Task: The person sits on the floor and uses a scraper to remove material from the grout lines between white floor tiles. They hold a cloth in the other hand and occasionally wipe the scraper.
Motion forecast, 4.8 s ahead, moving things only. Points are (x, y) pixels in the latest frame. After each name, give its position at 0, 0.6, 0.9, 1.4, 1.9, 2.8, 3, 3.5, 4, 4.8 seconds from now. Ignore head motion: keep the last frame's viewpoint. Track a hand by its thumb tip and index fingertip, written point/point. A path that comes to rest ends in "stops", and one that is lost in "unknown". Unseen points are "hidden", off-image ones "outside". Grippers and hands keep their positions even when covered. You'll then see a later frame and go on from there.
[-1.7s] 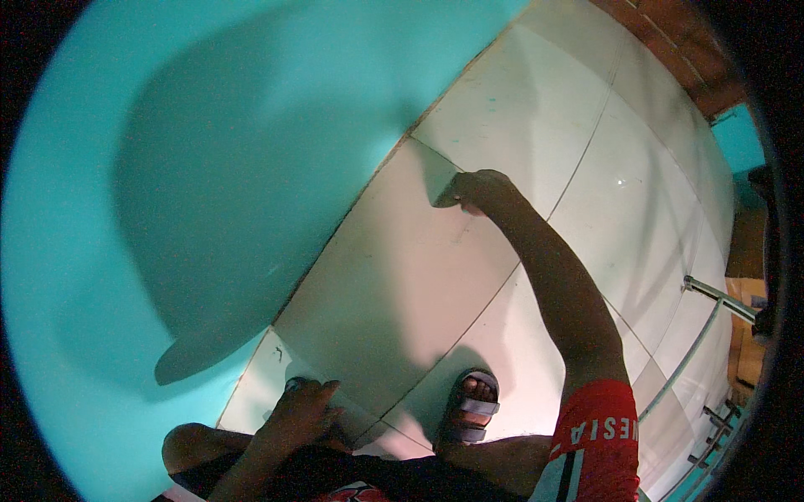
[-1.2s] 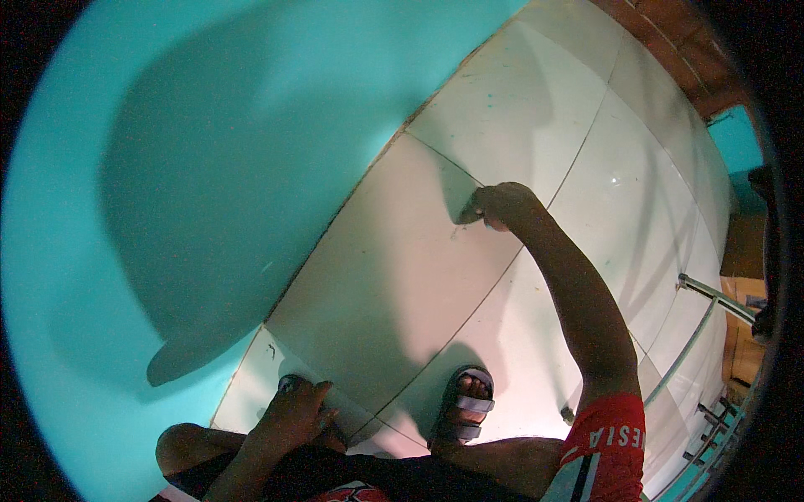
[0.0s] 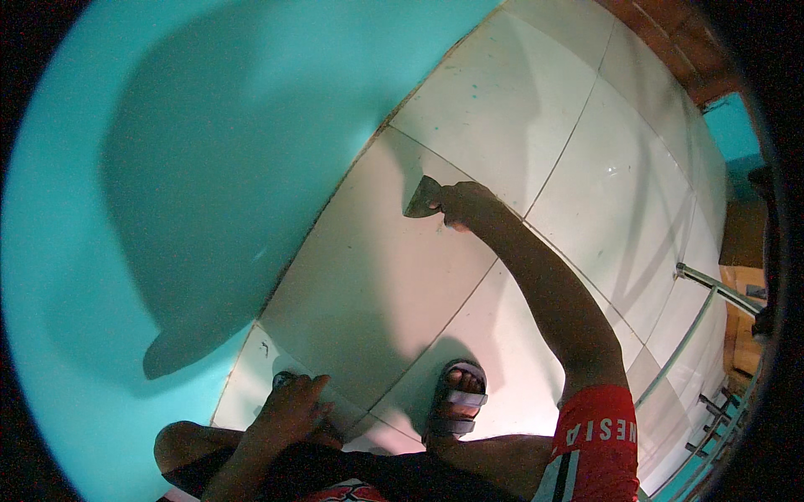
metal scraper with triangular blade: (430, 198) (497, 224) (462, 210) (534, 230) (532, 219) (504, 186) (501, 190) (511, 194) (505, 207) (503, 271)
right hand: (442, 220)/(443, 212) (520, 248)/(505, 233) (488, 236)/(482, 226) (558, 256)/(545, 241) (551, 243)/(547, 231) (524, 209)/(516, 196) (518, 210)/(510, 199) (529, 218)/(522, 204) (523, 233)/(517, 222) (501, 303)/(506, 277)

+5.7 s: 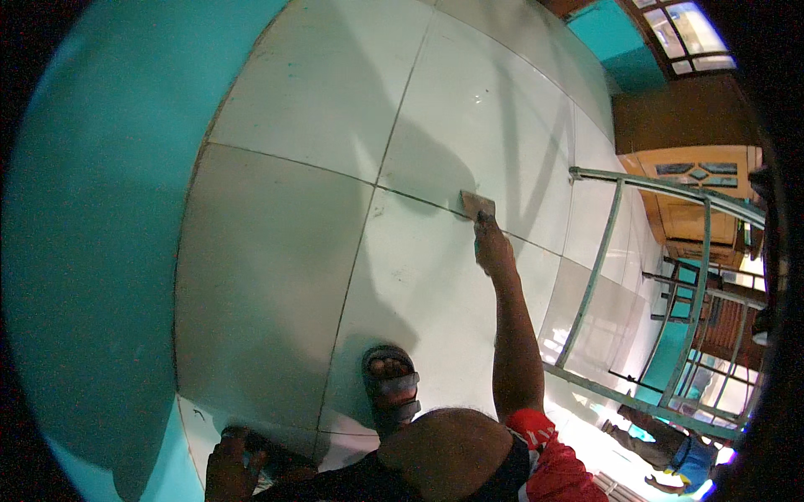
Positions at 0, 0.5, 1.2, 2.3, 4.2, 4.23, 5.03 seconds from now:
metal scraper with triangular blade: (480, 210) (486, 199) (491, 211) (410, 146) (257, 104) stops
left hand: (258, 458)/(244, 436) (257, 458)/(244, 436) (260, 459)/(246, 437) (267, 450)/(246, 424) (259, 437)/(242, 419) (259, 437)/(243, 420) (259, 450)/(242, 434)
right hand: (477, 225)/(482, 214) (485, 223)/(485, 217) (487, 222)/(493, 214) (415, 171)/(423, 170) (263, 116)/(250, 104) (263, 117)/(252, 103) (258, 114)/(262, 97)

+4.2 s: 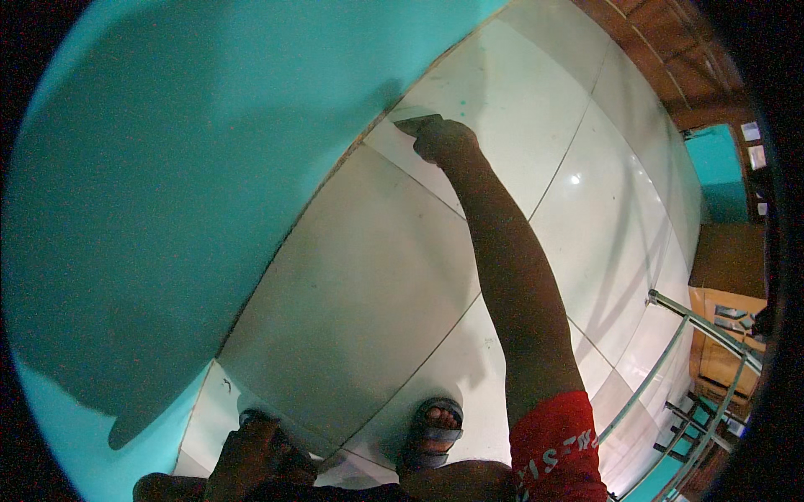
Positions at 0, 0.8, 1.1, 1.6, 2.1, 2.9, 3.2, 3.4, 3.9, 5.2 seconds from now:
metal scraper with triangular blade: (422, 127) (423, 121) (421, 123) (412, 157) (416, 166) (417, 168) (415, 170) (414, 173) (470, 138) (474, 130)
left hand: (297, 441)/(284, 417) (287, 450)/(275, 428) (288, 452)/(276, 434) (290, 450)/(279, 437) (293, 447)/(284, 433) (290, 449)/(278, 435) (293, 451)/(282, 434) (293, 450)/(281, 436) (332, 415)/(320, 384) (417, 333)/(425, 253)
right hand: (425, 142)/(415, 121) (418, 136)/(424, 120) (418, 137)/(422, 132) (419, 184)/(424, 179) (409, 174)/(413, 198) (409, 169)/(406, 202) (405, 179)/(410, 200) (406, 190)/(411, 193) (467, 161)/(466, 159) (475, 139)/(462, 120)

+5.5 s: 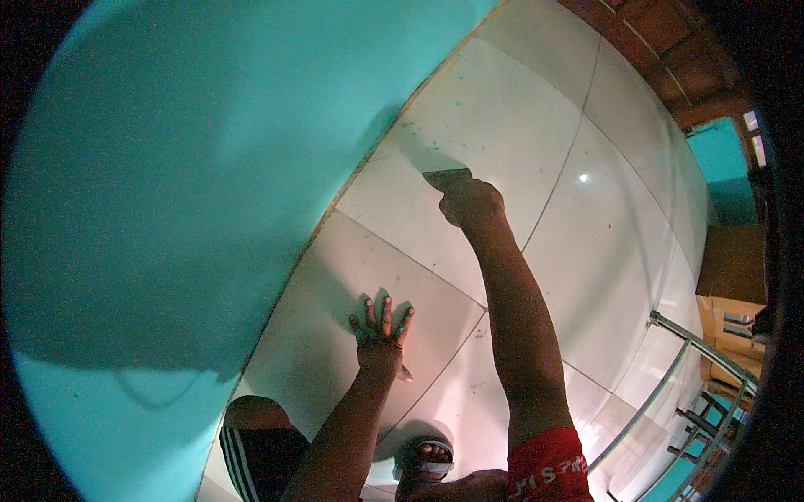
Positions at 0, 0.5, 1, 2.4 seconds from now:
metal scraper with triangular blade: (451, 181) (449, 157) (479, 182) (460, 101)
right hand: (448, 190)/(454, 180) (445, 182)/(453, 183) (476, 200)/(483, 199) (461, 115)/(463, 114)

